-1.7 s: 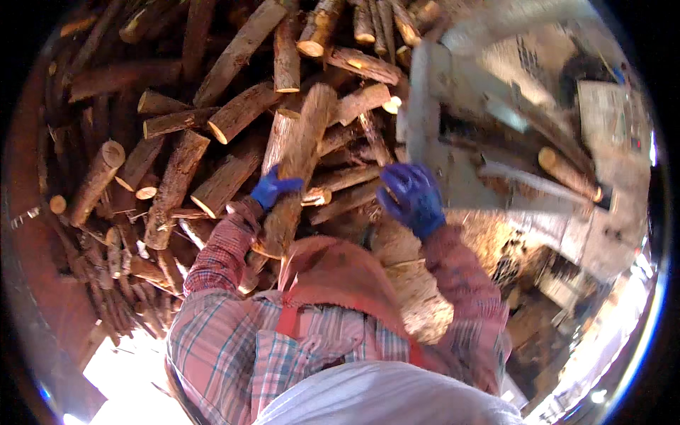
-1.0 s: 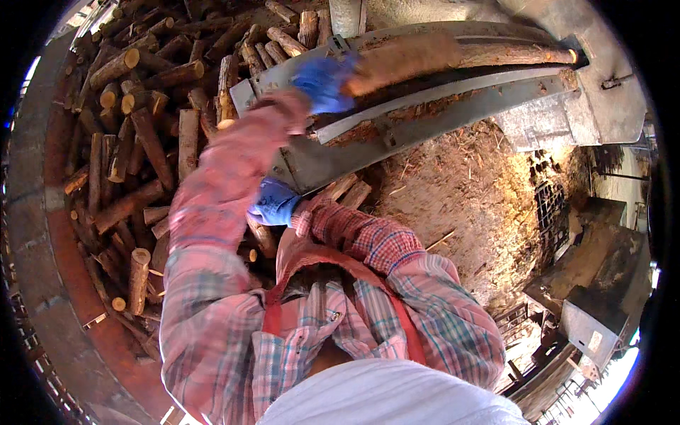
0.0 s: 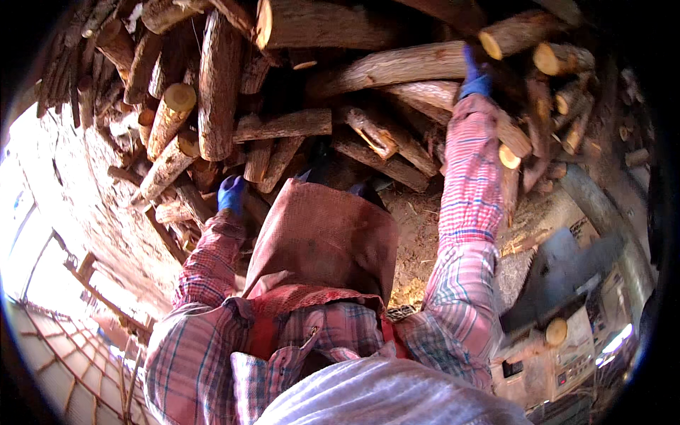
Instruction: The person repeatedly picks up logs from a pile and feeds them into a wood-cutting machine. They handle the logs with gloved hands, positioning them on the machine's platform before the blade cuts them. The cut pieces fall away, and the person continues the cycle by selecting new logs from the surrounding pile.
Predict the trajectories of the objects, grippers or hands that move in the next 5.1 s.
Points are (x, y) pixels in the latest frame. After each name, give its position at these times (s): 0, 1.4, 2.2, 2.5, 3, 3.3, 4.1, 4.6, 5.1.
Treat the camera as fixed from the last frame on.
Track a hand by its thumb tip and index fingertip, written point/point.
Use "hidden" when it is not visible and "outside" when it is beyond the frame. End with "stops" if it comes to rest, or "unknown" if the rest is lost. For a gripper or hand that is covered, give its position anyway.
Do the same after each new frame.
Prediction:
thick pale bark log: (398, 67) (582, 347) (561, 330) (561, 330) (561, 330) (561, 330) (561, 330) (561, 330) hidden
rough bark log: (427, 95) (427, 95) (427, 95) (427, 95) (398, 77) (378, 103) (588, 279) (558, 317) (548, 339)
left hand: (243, 174)/(242, 172) outside/(587, 409) (511, 363)/(535, 364) (244, 187)/(239, 188) (299, 155)/(300, 156) (365, 90)/(377, 104) (373, 313)/(418, 235) (560, 278)/(591, 279) (335, 182)/(322, 168)
right hand: (474, 50)/(477, 46) (571, 361)/(592, 342) (423, 311)/(426, 299) (380, 221)/(380, 219) (420, 82)/(444, 84) (383, 99)/(399, 92) (589, 309)/(614, 251) (477, 357)/(488, 342) (512, 292)/(528, 284)

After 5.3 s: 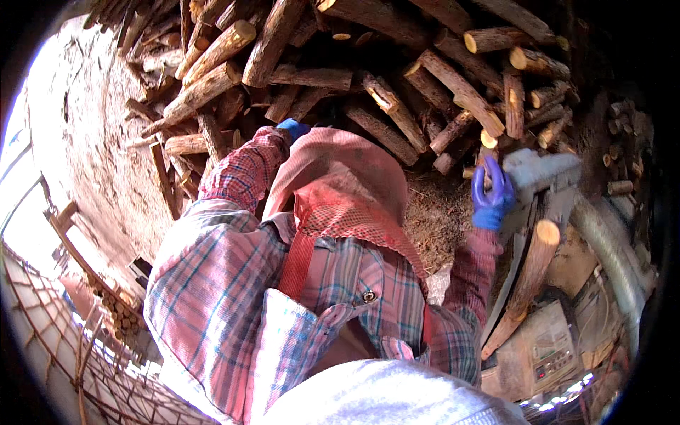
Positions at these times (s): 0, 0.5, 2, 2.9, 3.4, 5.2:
log with torn bark: (393, 109) (381, 105) (567, 226) (530, 253) stops
thick log with yellow patches: hidden hidden hidden (185, 102) (173, 80) (269, 95)
left hand: (310, 130)/(306, 130) (373, 90)/(365, 100) (397, 137)/(407, 138) (311, 139)/(310, 143) (212, 43)/(226, 45) (301, 134)/(315, 108)
right hand: (483, 165)/(490, 156) (474, 164)/(487, 151) (551, 238)/(581, 228) (479, 166)/(491, 149) (487, 169)/(501, 164) (296, 76)/(308, 37)

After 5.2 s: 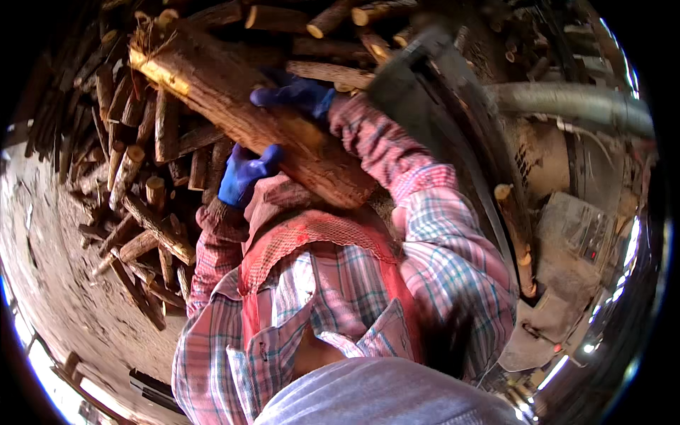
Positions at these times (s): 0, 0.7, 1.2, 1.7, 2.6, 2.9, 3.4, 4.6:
thick log with yellow patches: (250, 112) (486, 134) (473, 147) (473, 147) (473, 147) (473, 147) hidden hidden
thick reddish bark log: (186, 98) (186, 98) (186, 98) (172, 93) (220, 146) (283, 142) (488, 127) hidden
left hand: (278, 151)/(279, 131) (379, 180)/(376, 178) (236, 172)/(235, 171) (181, 114)/(169, 108) (218, 147)/(228, 148) (276, 149)/(281, 140) (501, 188)/(490, 181) (144, 171)/(154, 171)
right hand: (261, 101)/(254, 77) (488, 159)/(506, 127) (261, 111)/(254, 91) (206, 110)/(211, 116) (226, 136)/(225, 145) (290, 140)/(278, 115) (496, 158)/(513, 119) (239, 167)/(235, 151)

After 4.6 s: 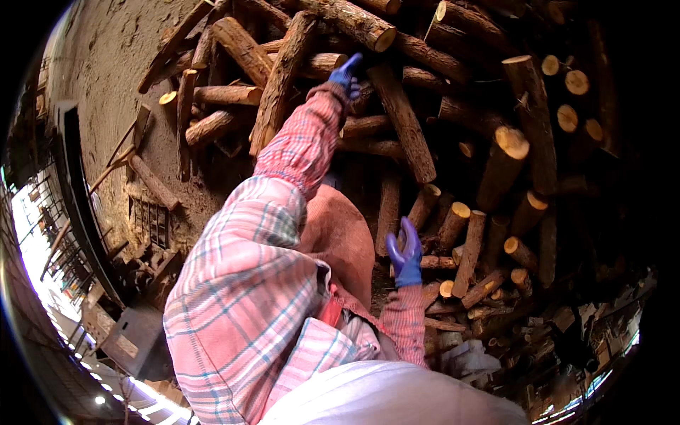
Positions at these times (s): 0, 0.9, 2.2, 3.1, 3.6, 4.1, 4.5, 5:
thick flaky bark log: (351, 19) (348, 22) (348, 174) (425, 405) (412, 408) hidden hidden hidden
long rough bark log: (283, 83) (283, 83) (283, 83) (283, 83) (283, 83) (283, 83) (283, 83) (296, 121)
left hand: (356, 58)/(356, 73) (354, 15)/(352, 24) (324, 207)/(332, 183) (375, 418)/(390, 412) (326, 293)/(315, 277) (270, 237)/(267, 229) (300, 90)/(278, 79) (307, 73)/(302, 68)
right hand: (389, 238)/(405, 222) (389, 127)/(400, 115) (372, 168)/(353, 154) (412, 409)/(435, 408) (414, 400)/(431, 405) (312, 279)/(316, 261) (332, 252)/(343, 242) (337, 232)/(343, 227)

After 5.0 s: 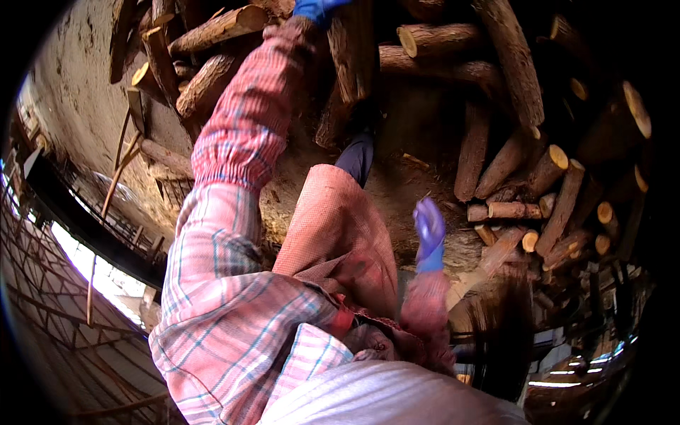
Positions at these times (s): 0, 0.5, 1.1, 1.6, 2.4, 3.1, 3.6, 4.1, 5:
long rough bark log: (351, 48) (578, 290) (480, 417) (469, 384) (461, 412) (461, 412) (461, 412) (461, 412) hidden
slightly curved bark log: (512, 58) (512, 58) (512, 58) (512, 58) (512, 58) (477, 34) (483, 51) (568, 380) (469, 411)
left hand: outside (513, 328)/(576, 296) (485, 419)/(501, 423) (467, 376)/(473, 378) (420, 128)/(398, 117) (485, 83)/(477, 85) (501, 108)/(505, 77) (550, 381)/(589, 347) (456, 398)/(464, 402)
right hand: (423, 210)/(428, 198) (521, 235)/(519, 199) (487, 394)/(496, 389) (464, 381)/(471, 375) (484, 307)/(491, 293) (513, 105)/(497, 98) (507, 87)/(461, 75) (559, 379)/(574, 365) (451, 330)/(462, 322)

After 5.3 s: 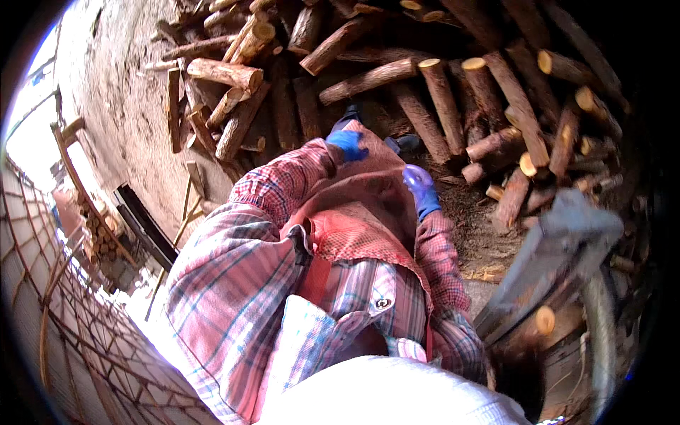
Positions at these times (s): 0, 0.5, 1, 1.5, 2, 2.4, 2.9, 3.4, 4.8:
log with orange patches: (338, 45) (344, 45) (350, 70) (394, 80) (548, 359) (521, 354) (511, 370) (511, 370) hidden
slender bark log: (369, 81) (369, 81) (400, 95) (425, 176) (429, 261) (434, 288) (505, 290) (528, 283) (559, 298)
left hand: (368, 154)/(362, 141) (344, 51)/(335, 31) (359, 72)/(345, 58) (348, 99)/(362, 54) (548, 319)/(575, 338) (524, 315)/(533, 334) (514, 265)/(504, 260) (517, 254)/(547, 248) (356, 117)/(350, 106)
right hand: (404, 173)/(405, 168) (379, 96)/(378, 97) (395, 100)/(393, 99) (435, 182)/(437, 177) (422, 271)/(430, 263) (423, 297)/(430, 291) (504, 311)/(512, 291) (517, 293)/(531, 276) (445, 207)/(443, 204)

